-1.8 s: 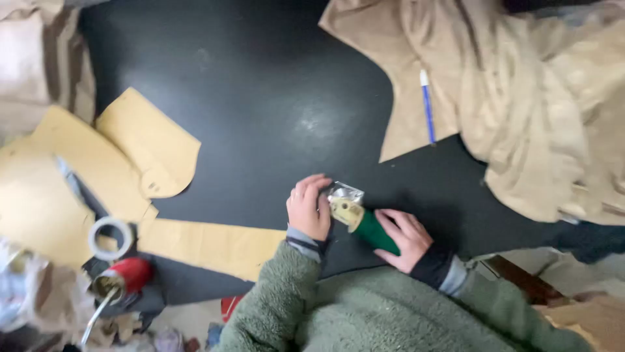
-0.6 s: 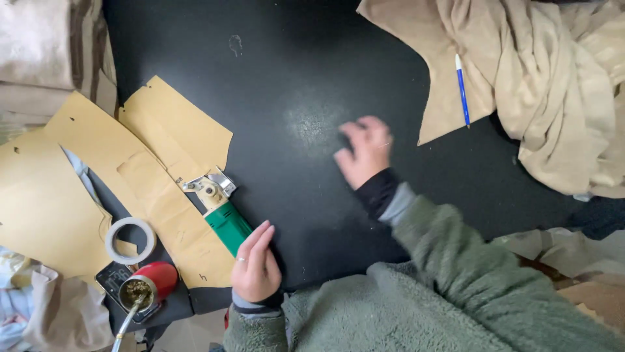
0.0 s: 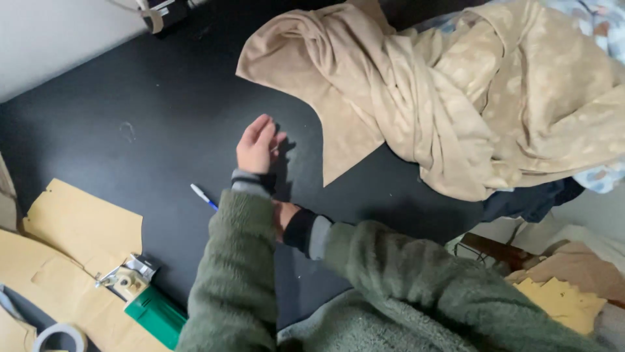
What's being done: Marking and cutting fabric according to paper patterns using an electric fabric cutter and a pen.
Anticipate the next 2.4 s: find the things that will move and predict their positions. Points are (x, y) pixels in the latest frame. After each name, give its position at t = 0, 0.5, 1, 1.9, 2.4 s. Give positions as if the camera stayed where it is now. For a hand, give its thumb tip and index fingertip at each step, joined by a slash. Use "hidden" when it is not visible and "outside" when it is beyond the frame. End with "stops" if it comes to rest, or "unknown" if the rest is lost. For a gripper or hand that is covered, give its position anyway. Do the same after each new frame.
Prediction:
beige patterned fabric: (439, 98) (430, 87) (388, 108) (332, 60) (295, 133)
left hand: (271, 127)/(267, 118) (225, 39)/(252, 38) (199, 114)/(193, 104) (16, 75)/(31, 61) (86, 95)/(91, 86)
right hand: (267, 210)/(269, 201) (430, 169)/(443, 167) (395, 208)/(395, 187) unknown

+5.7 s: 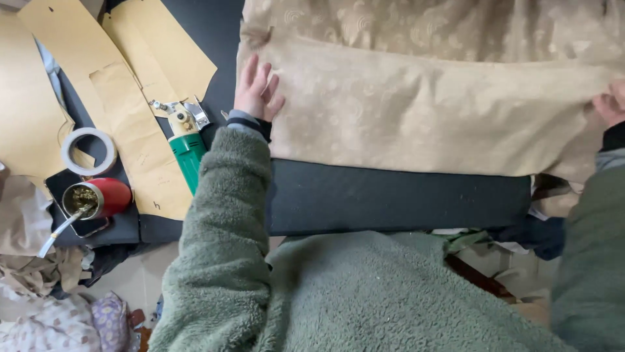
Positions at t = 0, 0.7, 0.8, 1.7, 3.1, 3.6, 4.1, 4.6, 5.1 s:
blue pen with white cap: (226, 73) (226, 73) (226, 73) (226, 73) (236, 140) (227, 140) (211, 128) (237, 144) (259, 130)
beige patterned fabric: (430, 83) (424, 76) (426, 82) (415, 111) (237, 59) stops
foldable yellow paper pattern marked 4: (137, 142) (137, 142) (137, 142) (137, 142) (137, 142) (137, 142) (140, 152) (121, 142) (189, 128)
left hand: (262, 70)/(257, 55) (280, 146)/(270, 142) (277, 146)/(270, 145) (271, 201)/(268, 198) (185, 212)/(156, 216) (183, 203)/(142, 206) (161, 203)/(143, 207) (152, 196)/(139, 191) (175, 182)/(175, 178)
right hand: (616, 84)/(603, 90) (561, 176)/(559, 177) (557, 175)/(561, 176) (572, 207)/(574, 201) (240, 160)/(237, 134) (228, 141)/(228, 131) (203, 136)/(204, 128) (190, 114)/(203, 128) (221, 140)/(221, 123)

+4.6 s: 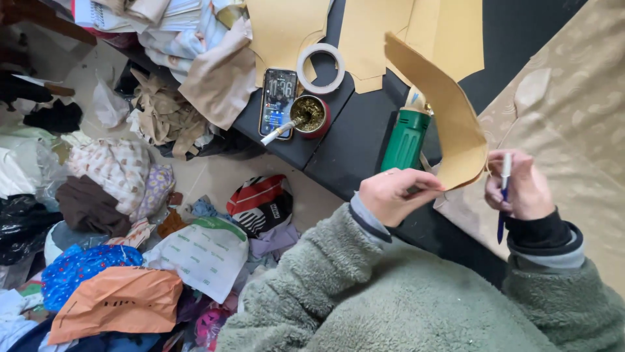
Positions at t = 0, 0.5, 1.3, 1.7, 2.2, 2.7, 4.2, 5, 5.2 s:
blue pen with white cap: (504, 196) (500, 188) (552, 337) (574, 305) outside outside (595, 303) outside (583, 228)
beige patterned fabric: (571, 132) (571, 132) (571, 132) (571, 132) outside outside outside stops
foldable yellow paper pattern marked 4: (451, 112) (450, 126) (534, 232) (513, 229) (544, 241) (544, 241) (564, 238) (562, 216) (562, 216)
left hand: (438, 190)/(438, 177) (400, 160)/(395, 151) (425, 186)/(425, 180) (453, 189)/(453, 173) (516, 155)/(526, 145) (527, 145)/(531, 135) (482, 195)/(474, 188) (498, 249)/(519, 215) (505, 249)/(525, 209)
right hand: (537, 156)/(499, 158) (474, 168)/(479, 149) (513, 306)/(529, 299) (553, 286)/(571, 284) (607, 324)/(620, 325) outside (589, 288)/(587, 291) outside (598, 224)/(566, 212)

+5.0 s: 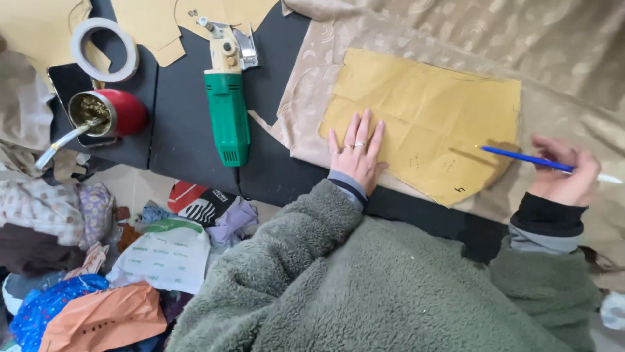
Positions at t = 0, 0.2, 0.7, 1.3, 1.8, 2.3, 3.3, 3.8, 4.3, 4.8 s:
blue pen with white cap: (549, 163) (431, 114) (343, 81) (413, 21) (518, 99) (538, 141) (495, 242) (553, 214) (552, 158) (498, 166)
left hand: (384, 168)/(382, 126) (388, 165)/(383, 119) (387, 155)/(377, 116) (376, 135)/(374, 109) (376, 136)/(365, 75) (469, 164)/(499, 134) (478, 202)/(510, 171) (432, 209)/(460, 185) (440, 213)/(455, 201) (376, 135)/(385, 130)
right hand: (585, 155)/(551, 151) (437, 104)/(414, 104) (335, 96)/(330, 92) (388, 29)/(391, 26) (499, 90)/(500, 88) (533, 134)/(535, 123) (483, 235)/(497, 225) (547, 202)/(548, 188) (529, 152)/(537, 153) (505, 157)/(473, 145)

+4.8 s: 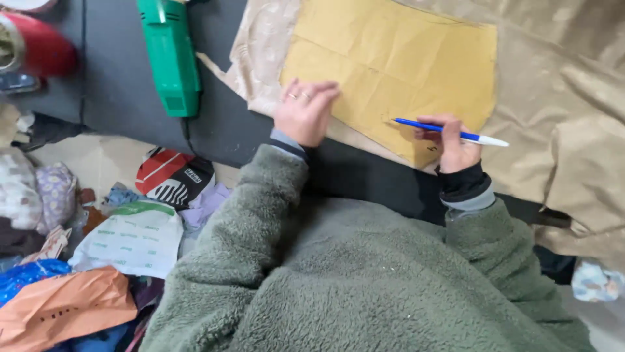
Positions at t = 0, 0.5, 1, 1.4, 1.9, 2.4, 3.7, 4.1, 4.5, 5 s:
green electric fabric cutter: (168, 39) (168, 39) (168, 39) (168, 39) (168, 39) (168, 39) (168, 39) (168, 39) (247, 57) (425, 236)
blue pen with white cap: (450, 132) (325, 87) (523, 167) (530, 162) stops
foldable yellow paper pattern marked 4: (393, 70) (393, 70) (393, 70) (392, 79) (448, 233) (427, 319) hidden hidden hidden hidden
left hand: (329, 101)/(336, 93) (282, 68)/(289, 62) (279, 68)/(285, 55) (294, 61)/(282, 65) (308, 177)/(307, 174) (397, 175)/(407, 142) (338, 167)/(323, 123) (289, 202)/(296, 192) (234, 171)/(233, 170) (338, 189)/(338, 186)
right hand: (456, 122)/(428, 114) (312, 87)/(307, 79) (508, 162)/(495, 173) (466, 131)/(483, 123) (461, 272)/(477, 278) outside (441, 211)/(449, 198) (321, 142)/(340, 121) (255, 86)/(288, 52) (405, 244)/(407, 237)

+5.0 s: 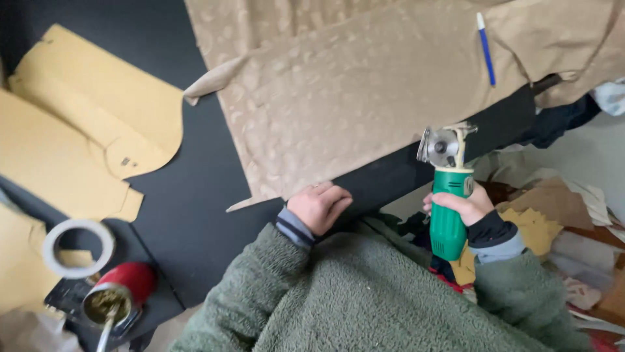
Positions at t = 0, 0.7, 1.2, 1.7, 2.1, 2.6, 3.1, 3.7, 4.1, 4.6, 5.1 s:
green electric fabric cutter: (450, 188) (460, 164) (462, 147) (477, 118) (489, 96) (488, 81) (475, 61) (472, 31) (460, 33) (428, 33) (383, 27)
left hand: (348, 201)/(346, 199) (407, 153)/(420, 140) (404, 156)/(416, 143) (404, 156)/(416, 145) (403, 158)/(417, 148) (399, 104)/(405, 91) (405, 102)/(410, 80) (404, 109)/(411, 87) (407, 108)/(415, 87) (408, 110)/(415, 89) (416, 104)/(422, 79)
right hand: (438, 198)/(435, 189) (436, 177)/(442, 168) (439, 156)/(443, 152) (450, 134)/(455, 131) (461, 120)/(462, 110) (463, 112)/(461, 90) (451, 96)/(455, 74) (486, 74)/(466, 48) (476, 71)/(450, 43) (449, 69)/(419, 41) (412, 67)/(383, 26)

